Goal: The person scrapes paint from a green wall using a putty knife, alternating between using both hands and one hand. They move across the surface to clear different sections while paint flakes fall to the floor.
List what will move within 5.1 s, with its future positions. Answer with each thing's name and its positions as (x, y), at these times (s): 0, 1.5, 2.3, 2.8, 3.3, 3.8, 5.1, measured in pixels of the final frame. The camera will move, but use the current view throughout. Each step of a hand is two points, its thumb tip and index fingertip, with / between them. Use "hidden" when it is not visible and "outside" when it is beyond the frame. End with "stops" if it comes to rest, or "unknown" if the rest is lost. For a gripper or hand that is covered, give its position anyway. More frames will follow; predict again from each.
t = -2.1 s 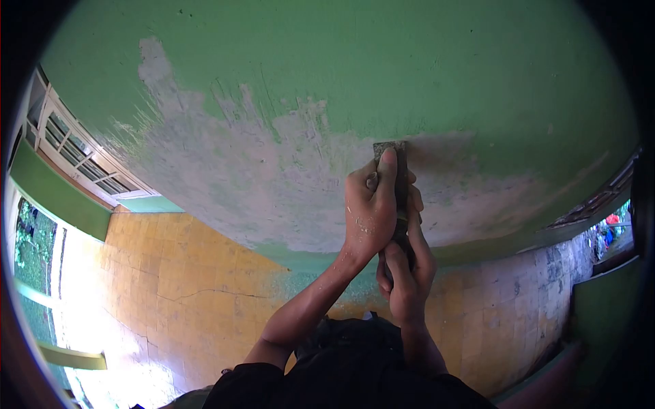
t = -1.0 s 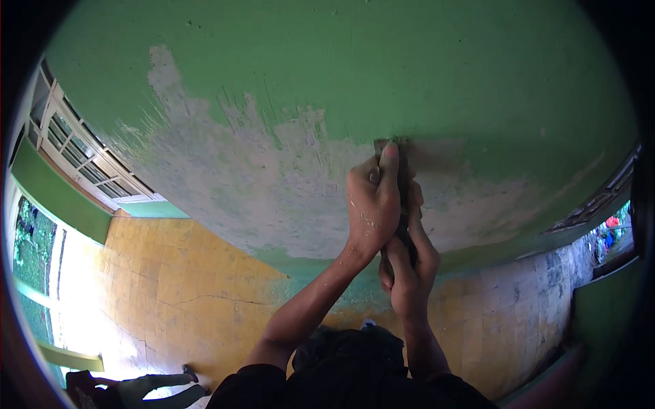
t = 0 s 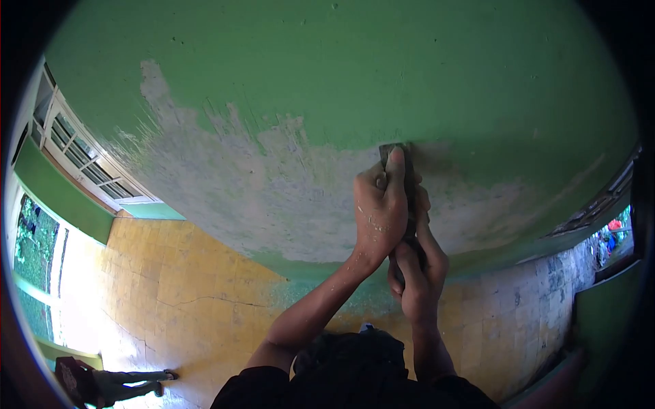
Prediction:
metal putty knife with dark handle: (410, 209) (449, 203) (456, 205) (416, 325) (423, 355) (411, 280) (459, 216)
small gray-handled scraper: (381, 182) (421, 173) (430, 171) (403, 217) (385, 245) (372, 264) (438, 192)
left hand: (395, 153)/(413, 186) (439, 145)/(453, 179) (449, 137)/(460, 169) (302, 353)/(298, 352) (304, 357)/(303, 358) (382, 247)/(388, 243) (455, 173)/(461, 196)
right hand: (402, 246)/(412, 201) (440, 246)/(448, 200) (448, 236)/(457, 189) (412, 327)/(418, 320) (420, 359)/(422, 363) (410, 296)/(415, 268) (454, 239)/(459, 201)

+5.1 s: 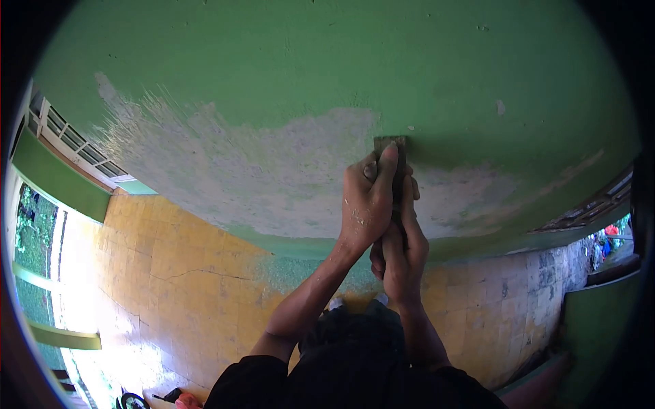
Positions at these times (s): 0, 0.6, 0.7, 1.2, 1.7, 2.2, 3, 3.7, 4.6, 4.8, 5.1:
metal putty knife with dark handle: (397, 199) (389, 207) (389, 202) (386, 203) (385, 202) (386, 194) (383, 209) (401, 208) (397, 186) (393, 191) (389, 188)
small gray-handled scraper: (369, 171) (362, 179) (360, 176) (358, 180) (357, 180) (354, 167) (351, 175) (375, 174) (366, 154) (363, 158) (357, 153)
left hand: (390, 151)/(402, 177) (383, 151)/(396, 177) (382, 148)/(395, 174) (378, 151)/(392, 178) (378, 149)/(390, 173) (375, 145)/(389, 173) (374, 151)/(389, 179) (396, 150)/(408, 178) (386, 134)/(402, 166) (385, 132)/(400, 165) (379, 131)/(394, 165)
right hand: (390, 226)/(402, 183) (384, 223)/(398, 179) (383, 226)/(397, 181) (381, 225)/(392, 183) (383, 224)/(393, 180) (383, 221)/(392, 176) (384, 230)/(393, 180) (396, 228)/(407, 186) (391, 216)/(403, 170) (387, 218)/(400, 173) (383, 216)/(396, 170)

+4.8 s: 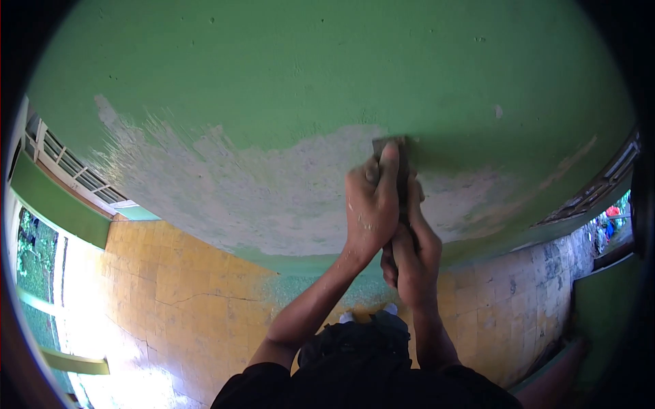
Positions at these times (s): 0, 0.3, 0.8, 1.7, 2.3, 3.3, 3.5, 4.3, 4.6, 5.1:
metal putty knife with dark handle: (402, 202) (399, 199) (379, 215) (408, 318) (282, 282) (180, 210) (173, 203) (172, 204) (166, 204) (165, 210)
small gray-handled scraper: (372, 173) (365, 168) (352, 193) (291, 269) (264, 302) (183, 245) (177, 239) (176, 244) (169, 243) (167, 246)
left hand: (391, 146)/(406, 176) (385, 146)/(401, 176) (363, 180)/(366, 201) (296, 345)/(298, 345) (263, 283)/(274, 272) (189, 232)/(201, 239) (182, 230)/(194, 240) (177, 233)/(197, 220) (172, 230)/(185, 236) (169, 232)/(186, 242)
right hand: (399, 229)/(407, 184) (395, 227)/(403, 181) (379, 237)/(386, 198) (398, 325)/(399, 319) (285, 297)/(281, 258) (168, 191)/(160, 194) (162, 181)/(157, 189) (158, 181)/(156, 191) stops

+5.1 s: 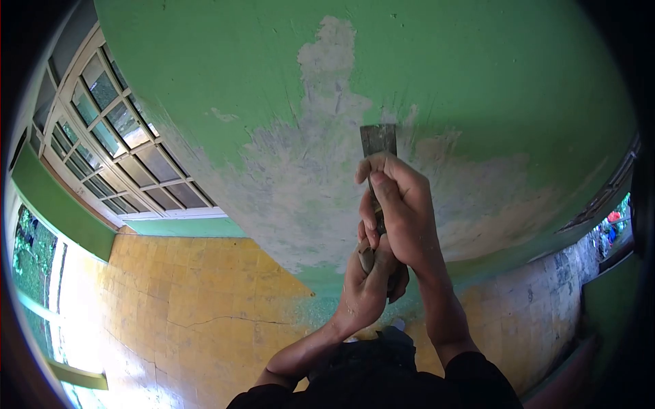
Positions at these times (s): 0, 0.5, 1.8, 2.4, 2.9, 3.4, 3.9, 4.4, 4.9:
metal putty knife with dark handle: (380, 210) (379, 206) (369, 255) (381, 225) (389, 199) (392, 207) (387, 183) (414, 222) (420, 221)
small gray-handled scraper: (365, 257) (366, 254) (347, 287) (357, 246) (353, 162) (354, 174) (339, 144) (394, 196) (395, 194)
left hand: (385, 237)/(397, 248) (386, 231)/(397, 244) (363, 274)/(371, 266) (374, 227)/(379, 228) (367, 144)/(374, 174) (370, 141)/(375, 177) (359, 127)/(364, 166) (409, 177)/(414, 200) (413, 170)/(418, 199)
right hand: (377, 170)/(357, 182) (373, 162)/(355, 175) (364, 265)/(380, 226) (392, 254)/(390, 214) (398, 233)/(402, 183) (403, 230)/(405, 183) (395, 225)/(400, 171) (417, 238)/(422, 199) (425, 234)/(427, 196)

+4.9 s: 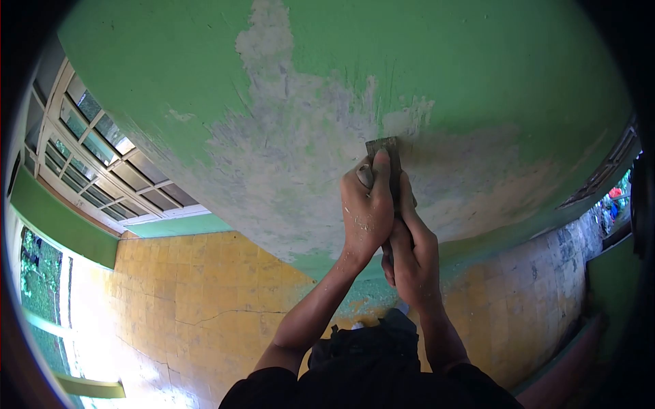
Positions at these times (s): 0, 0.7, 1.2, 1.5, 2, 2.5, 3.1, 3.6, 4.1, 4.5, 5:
metal putty knife with dark handle: (395, 202) (399, 178) (399, 191) (403, 187) (411, 177) (419, 185) (431, 180) (431, 184) (439, 163) (438, 160) (453, 341)
small gray-handled scraper: (365, 175) (363, 136) (365, 155) (368, 155) (374, 143) (383, 155) (389, 142) (390, 142) (394, 113) (390, 112) (355, 235)
left hand: (382, 147)/(392, 178) (381, 129)/(390, 162) (381, 134)/(391, 166) (384, 135)/(392, 167) (391, 123)/(396, 160) (402, 126)/(414, 158) (411, 122)/(416, 159) (412, 116)/(416, 156) (418, 104)/(424, 143) (414, 84)/(421, 129) (314, 365)/(312, 365)
right hand: (400, 216)/(402, 174) (402, 206)/(401, 161) (403, 204)/(404, 158) (407, 208)/(407, 164) (418, 195)/(414, 149) (419, 208)/(426, 154) (430, 214)/(433, 155) (432, 209)/(435, 149) (438, 201)/(439, 140) (439, 194)/(440, 132) (447, 344)/(448, 344)

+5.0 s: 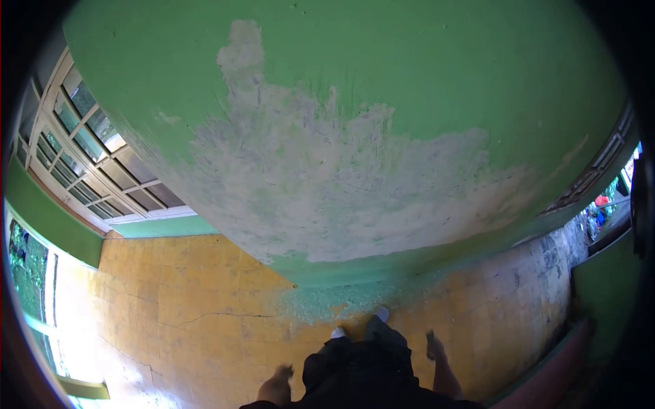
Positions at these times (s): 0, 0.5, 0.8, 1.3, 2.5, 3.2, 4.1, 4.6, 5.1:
metal putty knife with dark handle: (432, 345) (415, 356) (388, 292) (410, 372) (247, 229) (209, 209) (202, 209) (203, 215) (207, 211)
small gray-handled scraper: (326, 235) (317, 276) (314, 290) hidden (210, 200) (181, 184) (177, 190) (181, 189) (187, 184)
left hand: (293, 367)/(291, 367) (299, 353)/(294, 352) (320, 291)/(317, 292) outside (208, 186)/(230, 183) (188, 168)/(204, 188) (181, 167)/(195, 188) (187, 171)/(200, 195) (194, 168)/(206, 194)
right hand: (426, 347)/(426, 347) (411, 354)/(412, 360) (385, 291)/(386, 280) (404, 375)/(409, 373) (243, 251)/(249, 201) (207, 232)/(210, 183) (201, 234)/(206, 186) (197, 239)/(209, 194) (197, 237)/(212, 190)

